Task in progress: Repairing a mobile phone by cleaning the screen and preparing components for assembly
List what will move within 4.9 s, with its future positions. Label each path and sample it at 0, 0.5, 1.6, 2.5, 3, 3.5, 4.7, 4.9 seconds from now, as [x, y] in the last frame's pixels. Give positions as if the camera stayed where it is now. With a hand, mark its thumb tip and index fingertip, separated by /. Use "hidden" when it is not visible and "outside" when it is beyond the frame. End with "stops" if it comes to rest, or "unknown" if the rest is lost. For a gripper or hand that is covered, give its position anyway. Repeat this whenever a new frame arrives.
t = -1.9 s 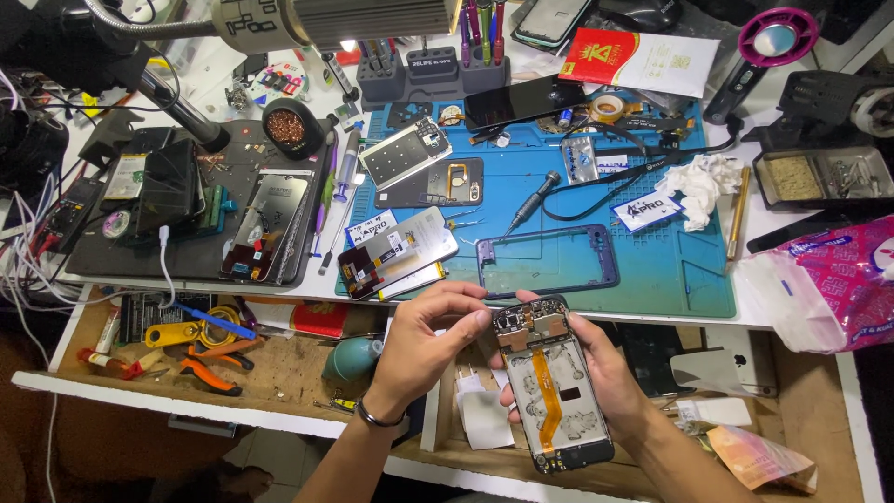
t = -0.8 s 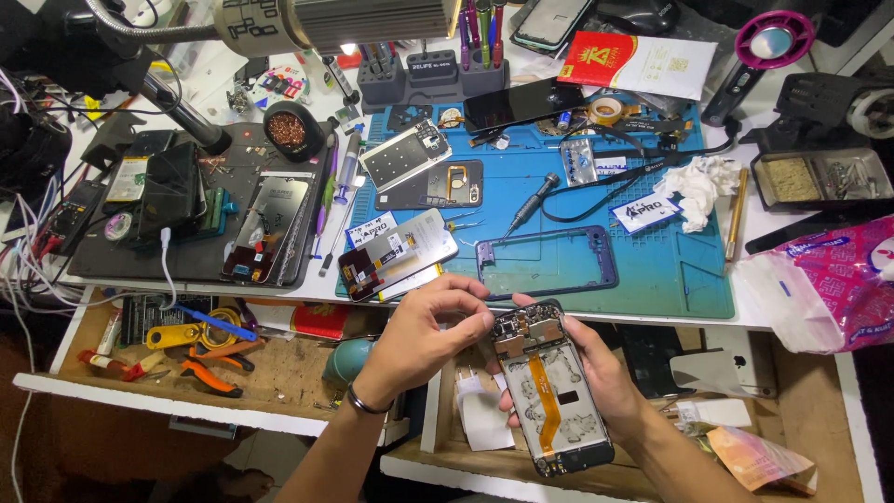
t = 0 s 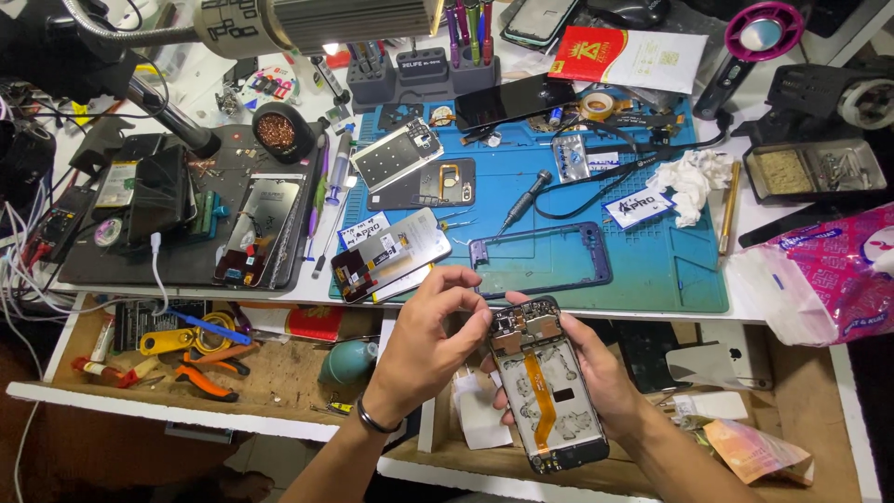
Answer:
opened phone chassis with orange flex cable: [548, 384] [548, 385] [540, 377] [529, 369] [530, 378] [527, 380] [526, 405] [525, 408]
left hand: [485, 313]/[484, 323] [487, 313]/[484, 319] [514, 335]/[506, 308] [509, 339]/[499, 304] [496, 344]/[503, 317] [493, 339]/[506, 314] [495, 350]/[480, 355] [492, 351]/[477, 358]
right hand: [561, 313]/[503, 296] [554, 327]/[507, 296] [547, 329]/[523, 284] [543, 326]/[519, 313] [544, 330]/[517, 314] [543, 336]/[519, 329] [525, 363]/[535, 382] [523, 365]/[528, 383]

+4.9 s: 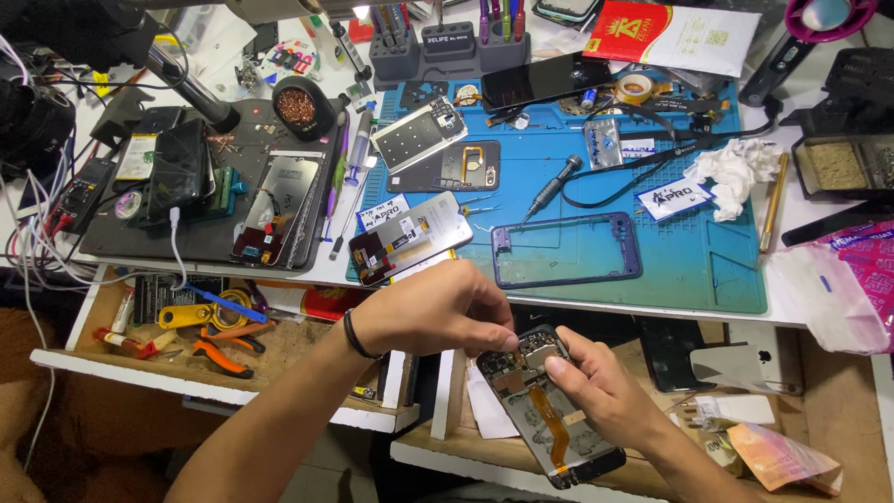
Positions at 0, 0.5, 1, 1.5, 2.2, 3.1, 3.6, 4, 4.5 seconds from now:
opened phone chassis with orange flex cable: [550, 405] [551, 407] [553, 402] [557, 401] [580, 353] [578, 360] [579, 356] [609, 338] [583, 343]
left hand: [518, 346]/[501, 351] [519, 347]/[500, 352] [509, 331]/[501, 338] [547, 328]/[544, 316] [564, 335]/[561, 293] [577, 327]/[575, 308] [582, 321]/[576, 310] [554, 337]/[553, 291] [549, 339]/[560, 310]
right hand: [548, 361]/[552, 379] [549, 361]/[548, 380] [546, 352]/[561, 375] [555, 349]/[534, 358] [609, 314]/[586, 310] [607, 325]/[587, 317] [608, 320]/[588, 323] [654, 298]/[637, 313] [637, 296]/[588, 280]

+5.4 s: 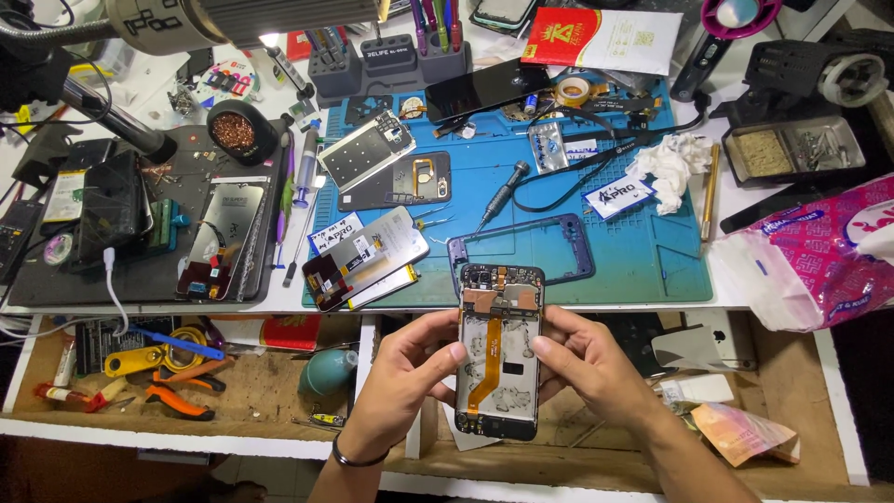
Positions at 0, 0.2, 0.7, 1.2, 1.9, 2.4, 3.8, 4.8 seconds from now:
left hand: [462, 346]/[475, 317] [456, 346]/[470, 317] [460, 347]/[474, 315] [471, 353]/[469, 307] [469, 347]/[489, 320] [505, 353]/[487, 297] [513, 321]/[502, 288] [521, 333]/[489, 276]
right hand: [532, 343]/[505, 318] [529, 358]/[502, 312] [530, 343]/[507, 329] [531, 339]/[512, 336] [538, 332]/[529, 350] [537, 327]/[526, 343] [527, 334]/[507, 341] [525, 357]/[493, 335]

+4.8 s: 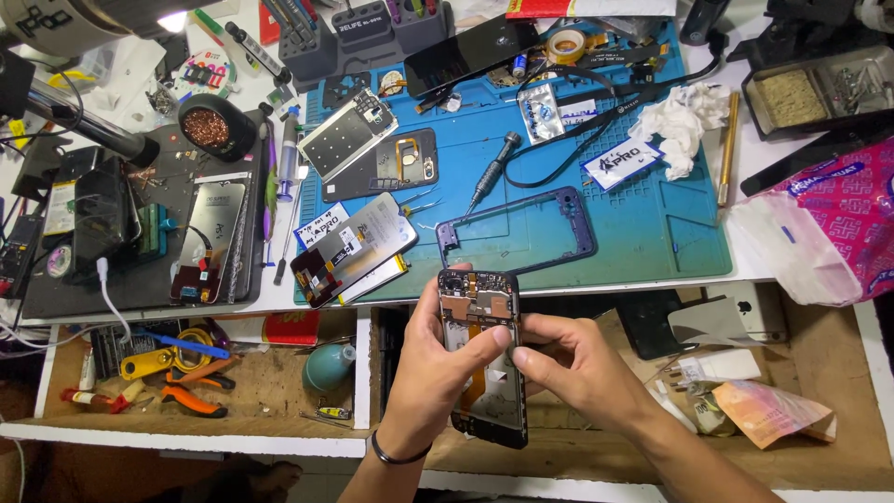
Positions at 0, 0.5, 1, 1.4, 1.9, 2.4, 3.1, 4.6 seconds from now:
opened phone chassis with orange flex cable: [483, 358] [480, 357] [479, 358] [477, 357] [475, 360] [476, 372] [493, 394] [503, 409]
left hand: [505, 330]/[473, 266] [505, 328]/[471, 267] [504, 330]/[469, 267] [503, 330]/[468, 265] [452, 305]/[459, 264] [450, 308]/[464, 278] [480, 335]/[494, 296] [478, 332]/[480, 330]
right hand: [514, 353]/[482, 329] [512, 362]/[478, 347] [511, 368]/[487, 360] [508, 367]/[486, 363] [508, 361]/[483, 344] [511, 365]/[487, 351] [522, 348]/[548, 368] [510, 349]/[540, 366]

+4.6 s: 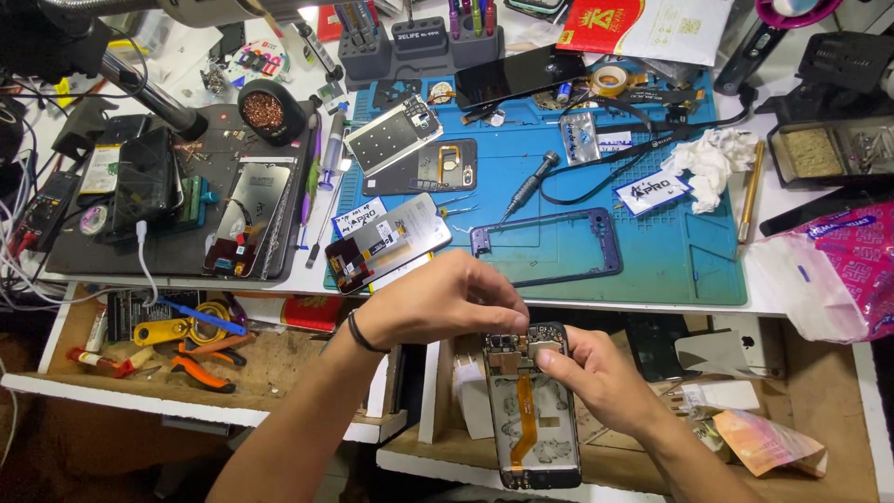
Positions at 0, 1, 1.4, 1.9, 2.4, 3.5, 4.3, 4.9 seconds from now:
opened phone chassis with orange flex cable: [532, 405] [533, 421] [531, 414] [533, 419] [530, 426] [527, 389] [526, 398] [557, 367]
left hand: [524, 327]/[522, 327] [522, 346]/[514, 342] [514, 336]/[506, 333] [520, 348]/[509, 342] [507, 354]/[500, 348] [532, 337]/[517, 335] [525, 345]/[517, 334] [514, 292]/[509, 288]
right hand: [538, 352]/[565, 372] [532, 368]/[541, 384] [535, 365]/[548, 382] [535, 368]/[554, 384] [528, 375]/[550, 396] [543, 365]/[562, 386] [537, 366]/[564, 389] [581, 314]/[555, 309]

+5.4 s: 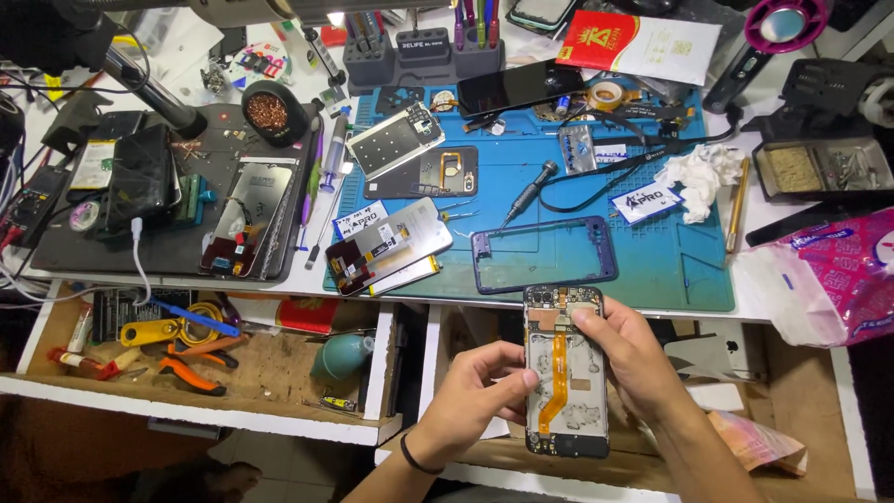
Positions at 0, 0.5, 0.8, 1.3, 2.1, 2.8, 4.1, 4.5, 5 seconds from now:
opened phone chassis with orange flex cable: [566, 370] [547, 337] [543, 318] [547, 323] [549, 324] [566, 314] [553, 320] stops
silver-backed phone screen with dark flex board: [388, 246] [388, 246] [388, 246] [388, 246] [388, 246] [388, 246] [391, 244] [365, 234] [353, 228]
left hand: [535, 376]/[540, 367] [519, 349]/[522, 346] [527, 343]/[529, 337] [531, 346]/[533, 338] [537, 352]/[539, 342] [406, 318]/[412, 297] [387, 243]/[383, 220] [365, 225]/[355, 225] [346, 212]/[355, 203]
right hand: [572, 310]/[564, 320] [571, 325]/[619, 253] [531, 368]/[543, 277] [532, 375]/[545, 279] [539, 376]/[546, 281] [544, 359]/[563, 269] [537, 366]/[548, 277] stops

